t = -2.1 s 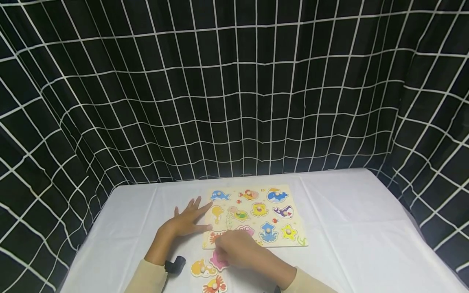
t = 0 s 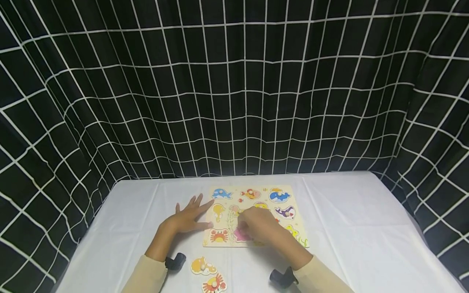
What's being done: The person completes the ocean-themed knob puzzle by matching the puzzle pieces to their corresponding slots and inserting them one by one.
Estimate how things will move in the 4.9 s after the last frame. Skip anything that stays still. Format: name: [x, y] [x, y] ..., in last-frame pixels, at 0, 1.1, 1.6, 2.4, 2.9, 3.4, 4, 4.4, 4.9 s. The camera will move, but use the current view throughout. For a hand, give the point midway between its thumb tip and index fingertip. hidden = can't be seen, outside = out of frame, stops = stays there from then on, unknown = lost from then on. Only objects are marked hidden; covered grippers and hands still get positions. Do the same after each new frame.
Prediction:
red crab puzzle piece: [214, 285] [214, 285] [214, 285] [212, 287] [212, 286] [215, 269] [220, 258] [222, 267] [223, 267]
right hand: [253, 222] [245, 221] [227, 257] [226, 274] [226, 272] [230, 257] [235, 247] [236, 253] [235, 253]

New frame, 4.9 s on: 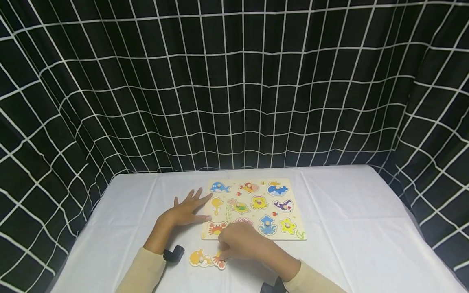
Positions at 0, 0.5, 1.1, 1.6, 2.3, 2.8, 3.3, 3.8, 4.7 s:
red crab puzzle piece: [221, 260] [224, 261] [223, 259] [223, 247] [214, 228] stops
right hand: [234, 246] [233, 249] [233, 247] [236, 236] [229, 223] [228, 220] [227, 218] [216, 237] [218, 248]

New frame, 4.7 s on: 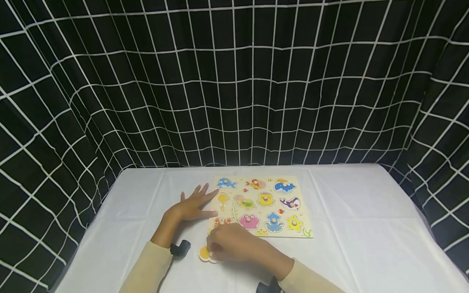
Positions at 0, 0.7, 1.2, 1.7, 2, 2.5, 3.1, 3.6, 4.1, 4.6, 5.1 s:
orange seahorse puzzle piece: [208, 255] [214, 257] [215, 259] [216, 259] [216, 260] [217, 257] [218, 246] [223, 213] [223, 204] stops
right hand: [225, 244] [229, 244] [226, 245] [227, 245] [226, 247] [227, 243] [230, 235] [234, 206] [234, 195] stops

